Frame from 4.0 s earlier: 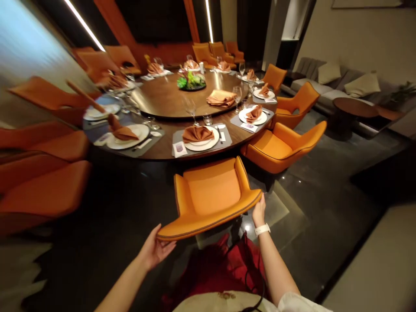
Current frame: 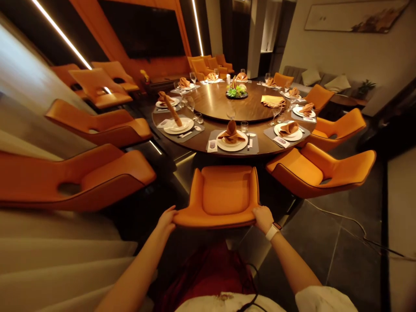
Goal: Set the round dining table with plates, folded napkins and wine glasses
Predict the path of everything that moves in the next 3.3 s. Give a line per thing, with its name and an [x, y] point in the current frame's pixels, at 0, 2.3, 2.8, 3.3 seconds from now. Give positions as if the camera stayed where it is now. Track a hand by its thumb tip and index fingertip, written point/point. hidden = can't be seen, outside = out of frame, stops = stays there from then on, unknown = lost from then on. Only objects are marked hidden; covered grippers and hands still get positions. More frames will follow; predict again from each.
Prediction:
orange armchair: [221, 199] [167, 171] stops
orange armchair: [84, 180] [77, 170] [112, 160] [121, 160]
left hand: [179, 212]/[175, 205] [47, 183]/[49, 192] unknown
right hand: [254, 222]/[253, 215] [60, 176]/[65, 178] [106, 164]/[113, 168] [104, 169]/[108, 172]

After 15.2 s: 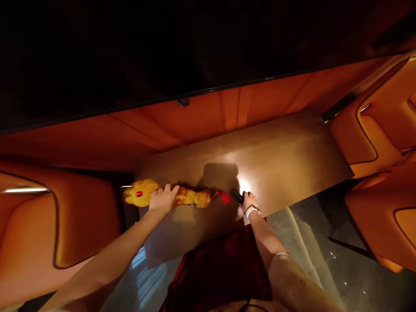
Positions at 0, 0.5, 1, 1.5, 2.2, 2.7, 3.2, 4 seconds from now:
orange armchair: [49, 230] [49, 230] [49, 230] [49, 230] [49, 230] [49, 230] [49, 230] [60, 214]
yellow ruyi ornament with red tassel: [170, 196] [202, 170] [233, 140] [235, 135] stops
black remote control: [238, 197] [260, 191] [297, 189] [284, 155] [279, 139] [279, 137] [279, 137] hidden
left hand: [173, 198]/[177, 188] [207, 173]/[203, 163] [239, 144]/[234, 133] [241, 139]/[235, 125] [259, 181]/[258, 176] [243, 222]/[242, 213] outside outside
right hand: [240, 203]/[243, 194] [258, 197]/[259, 194] [292, 189]/[293, 189] [287, 159]/[285, 154] [281, 146]/[277, 144] unknown

